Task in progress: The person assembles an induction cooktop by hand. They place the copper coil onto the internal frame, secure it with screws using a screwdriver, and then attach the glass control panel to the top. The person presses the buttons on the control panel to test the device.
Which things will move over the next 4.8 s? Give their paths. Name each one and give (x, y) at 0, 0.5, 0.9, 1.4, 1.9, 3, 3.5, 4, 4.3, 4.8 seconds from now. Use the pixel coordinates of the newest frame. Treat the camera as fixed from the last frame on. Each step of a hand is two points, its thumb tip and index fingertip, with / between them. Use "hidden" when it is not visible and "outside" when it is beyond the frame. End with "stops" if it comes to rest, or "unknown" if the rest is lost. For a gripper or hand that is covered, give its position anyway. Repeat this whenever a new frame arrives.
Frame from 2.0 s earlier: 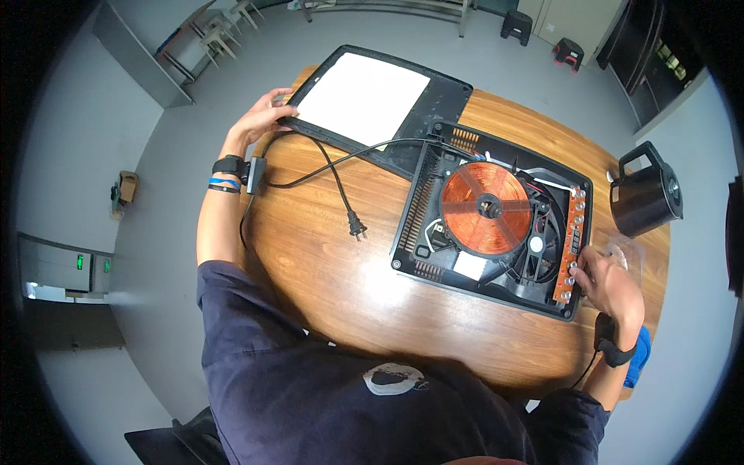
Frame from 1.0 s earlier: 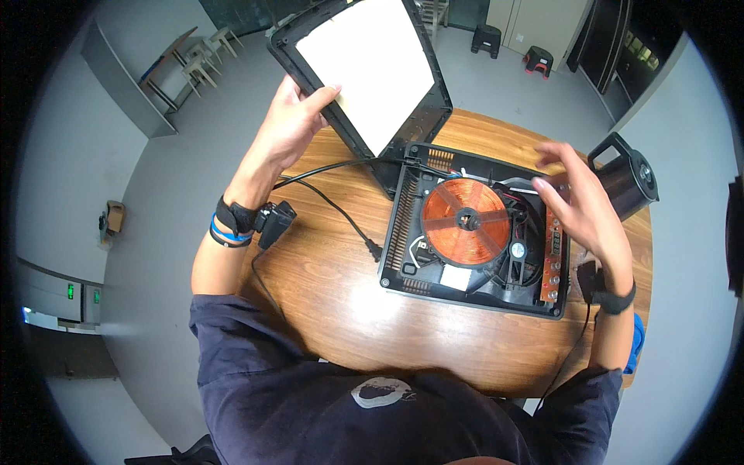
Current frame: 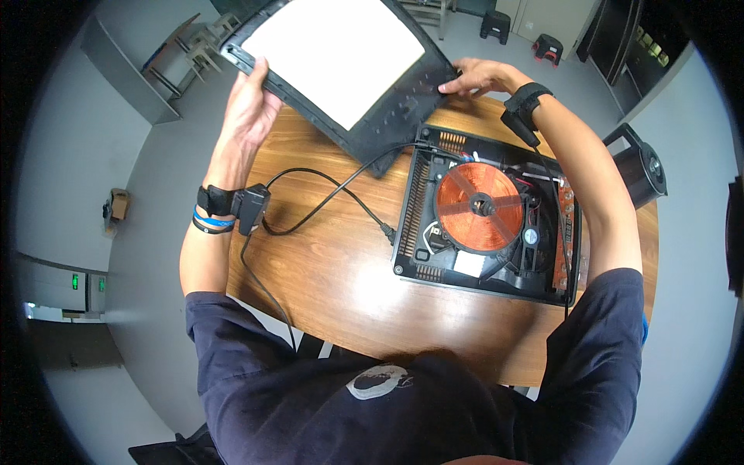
black glass cooktop panel: (346, 72) (367, 58) (450, 55) (557, 65) (521, 68) (499, 193) (487, 213) (488, 218) stops
black power cord: (293, 170) (293, 170) (293, 170) (345, 186) (289, 153) hidden (288, 149) stops
left hand: (261, 55)/(271, 48) (250, 48)/(267, 40) (335, 80)/(337, 73) (408, 151)/(409, 147) (414, 142)/(417, 136) (395, 143)/(404, 130) (397, 195)/(385, 181) (404, 217)/(389, 193) stops
right hand: (435, 91)/(446, 71) (479, 23)/(473, 16) (590, 17)/(588, 5) (664, 72)/(674, 58) (635, 102)/(638, 61) (600, 270)/(600, 266) (569, 287)/(561, 282) (571, 285)/(556, 270) (573, 287)/(558, 266) (578, 288)/(564, 264)

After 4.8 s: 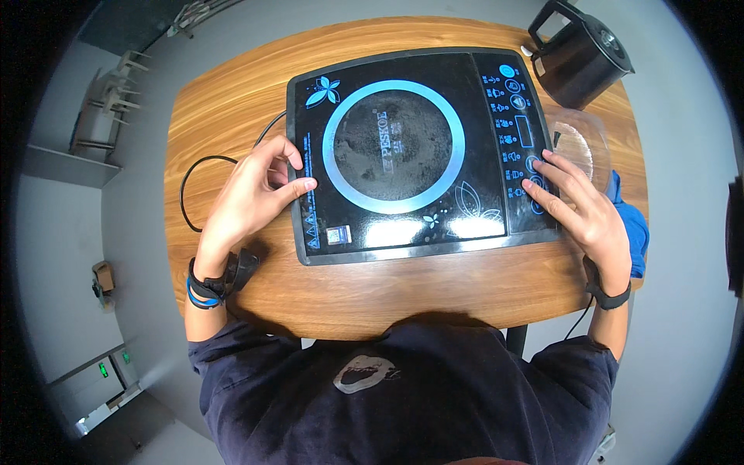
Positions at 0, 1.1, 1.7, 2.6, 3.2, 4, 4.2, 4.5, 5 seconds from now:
black glass cooktop panel: (416, 153) (411, 152) (414, 150) (411, 146) (409, 146) (408, 146) (419, 148) (419, 148) (395, 157)
flag-patterned screwdriver: hidden hidden hidden (557, 191) (557, 191) (557, 191) (553, 177) (566, 174) (580, 126)
left hand: (313, 187)/(293, 168) (312, 181)/(294, 156) (312, 173)/(297, 157) (287, 139)/(279, 94) (282, 136)/(271, 92) (284, 134)/(276, 92) (346, 157)/(354, 99) (468, 199)/(500, 147) (484, 116)/(478, 51)
right hand: (554, 203)/(526, 179) (554, 198)/(522, 169) (533, 180)/(529, 142) (519, 143)/(516, 111) (518, 147)/(514, 112) (522, 143)/(513, 129) (522, 165)/(521, 148) (538, 159)/(541, 144) (552, 141)/(555, 123)

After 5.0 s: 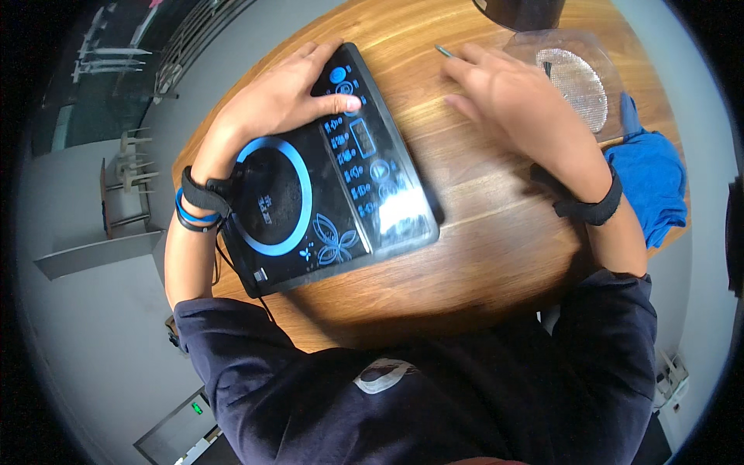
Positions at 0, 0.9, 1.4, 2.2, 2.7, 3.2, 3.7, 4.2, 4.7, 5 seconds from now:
black glass cooktop panel: (316, 180) (323, 200) (324, 200) (316, 200) (309, 200) (309, 200) (310, 197) (315, 201) stops
flag-patterned screwdriver: (448, 53) (497, 97) stops
left hand: (355, 108)/(334, 42) (322, 145)/(303, 78) (222, 205)/(218, 191) (221, 206)/(213, 187) (216, 205)/(209, 190) (217, 209)/(211, 190) (219, 207)/(209, 187) (253, 196)/(231, 147) (343, 107)/(340, 80) (344, 101)/(345, 77)
right hand: (455, 88)/(448, 64) (386, 156)/(412, 152) (392, 153)/(393, 94) (382, 143)/(381, 91) (374, 143)/(384, 88) (374, 155)/(392, 103) (389, 165)/(377, 95) (407, 169)/(359, 138) (413, 159)/(393, 104) (416, 158)/(398, 116)

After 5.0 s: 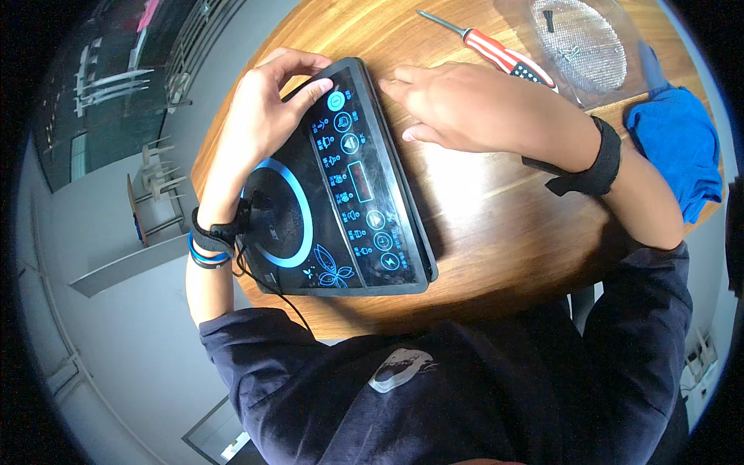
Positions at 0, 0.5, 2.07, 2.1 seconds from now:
left hand: (326, 85)/(324, 59) (324, 133)/(316, 64) (239, 222)/(242, 233) (239, 222)/(241, 232)
right hand: (414, 132)/(387, 90) (402, 146)/(424, 122) (376, 144)/(403, 130) (378, 144)/(403, 130)

